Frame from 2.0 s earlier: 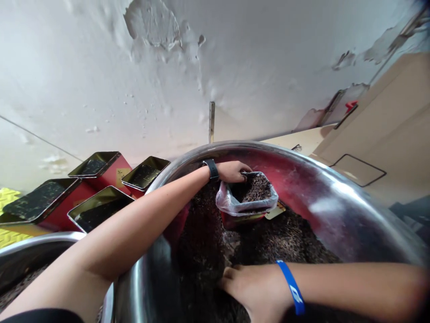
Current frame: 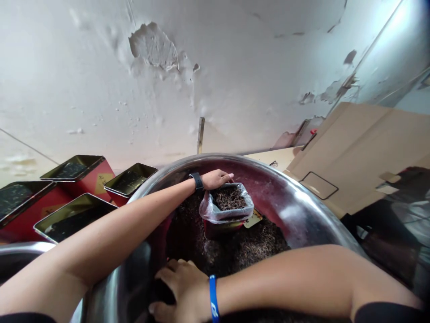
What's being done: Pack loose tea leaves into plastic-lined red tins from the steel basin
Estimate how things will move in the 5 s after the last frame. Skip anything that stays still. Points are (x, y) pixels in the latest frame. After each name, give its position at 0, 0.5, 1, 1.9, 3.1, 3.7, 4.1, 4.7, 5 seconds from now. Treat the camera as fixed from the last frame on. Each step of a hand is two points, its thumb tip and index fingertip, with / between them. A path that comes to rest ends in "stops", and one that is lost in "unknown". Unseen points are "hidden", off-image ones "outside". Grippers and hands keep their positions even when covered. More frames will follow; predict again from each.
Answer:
red tea tin: (226, 218) (206, 226) (217, 220) (237, 238) stops
clear plastic liner bag: (226, 204) (225, 195) (224, 203) (227, 203) (235, 200) (234, 209) (238, 199) (232, 199) (236, 201)
left hand: (236, 176)/(233, 186) (230, 171)/(232, 186) (229, 173)/(228, 189) (220, 169)/(214, 186) (207, 170)/(203, 167) (205, 169)/(201, 173) (200, 169)/(200, 170) (198, 163)/(203, 163) (198, 179)/(202, 168)
right hand: (156, 321)/(156, 277) (200, 223)/(202, 220) unknown

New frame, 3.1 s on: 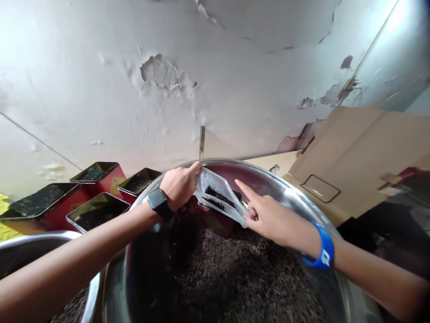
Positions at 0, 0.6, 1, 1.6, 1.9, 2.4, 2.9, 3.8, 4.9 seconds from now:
red tea tin: (218, 217) (218, 217) (218, 217) (218, 217) (218, 217) (218, 217) (218, 217) (218, 217) (206, 213)
clear plastic liner bag: (220, 195) (216, 199) (222, 193) (219, 194) (220, 195) (219, 192) (220, 197) (212, 198) (212, 178)
left hand: (201, 171)/(199, 170) (197, 170)/(196, 174) (194, 170)/(195, 171) (193, 165)/(198, 166) (193, 179)/(197, 170) (195, 169)/(203, 165) unknown
right hand: (248, 211)/(239, 177) (253, 218)/(237, 180) (261, 190)/(254, 164) (266, 177)/(257, 171) (252, 192)/(244, 182) (247, 180)/(234, 161) (228, 181)/(218, 164) (208, 195)/(209, 196) (211, 176)/(213, 178)

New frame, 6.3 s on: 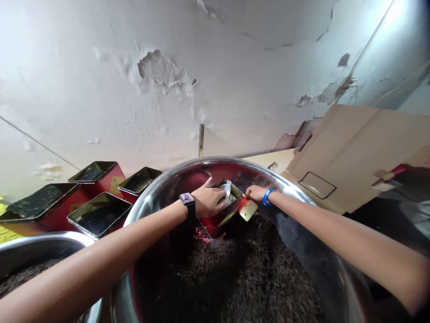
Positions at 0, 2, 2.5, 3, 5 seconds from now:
red tea tin: (219, 214) (270, 199) hidden hidden hidden
gold tin lid: (248, 209) (279, 187) hidden hidden hidden
smaller steel basin: (44, 278) (44, 278) (44, 278) (44, 278) (213, 165)
left hand: (229, 203)/(227, 203) (255, 175)/(254, 166) unknown
right hand: (246, 185)/(248, 183) (263, 202)/(259, 161) unknown

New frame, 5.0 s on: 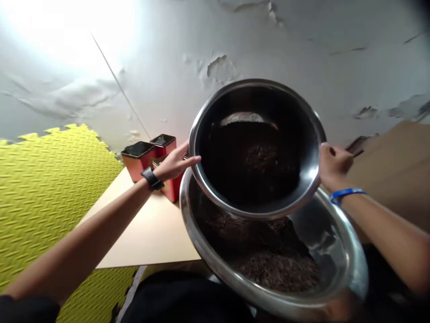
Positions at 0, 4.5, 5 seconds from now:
smaller steel basin: (257, 149) (140, 194) (140, 194)
right hand: (325, 146)/(322, 155) (281, 270)/(268, 232) (277, 252)/(263, 215)

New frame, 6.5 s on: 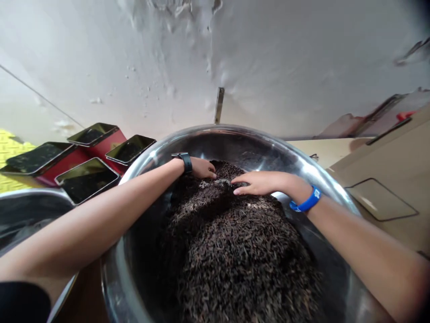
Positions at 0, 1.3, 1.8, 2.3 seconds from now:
handful of dark tea leaves: hidden hidden (240, 174) (249, 160)
left hand: (218, 178)/(216, 176) (217, 205)/(213, 205) (231, 179)/(225, 177) (238, 164)/(235, 162)
right hand: (236, 192)/(231, 182) (229, 245)/(212, 228) (235, 186)/(229, 169) (243, 169)/(238, 153)

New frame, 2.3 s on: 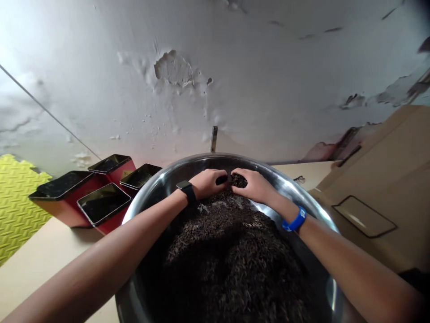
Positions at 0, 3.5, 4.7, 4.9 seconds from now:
red tea tin: (140, 179) (132, 176) (177, 140) (193, 147)
handful of dark tea leaves: (239, 180) (232, 187) (235, 183) (242, 177)
left hand: (230, 183)/(228, 182) (161, 165)/(159, 164) (191, 149)/(192, 149) (210, 161)/(210, 161)
right hand: (234, 187)/(230, 175) (226, 196)/(224, 182) (229, 190)/(227, 180) (234, 182)/(236, 176)

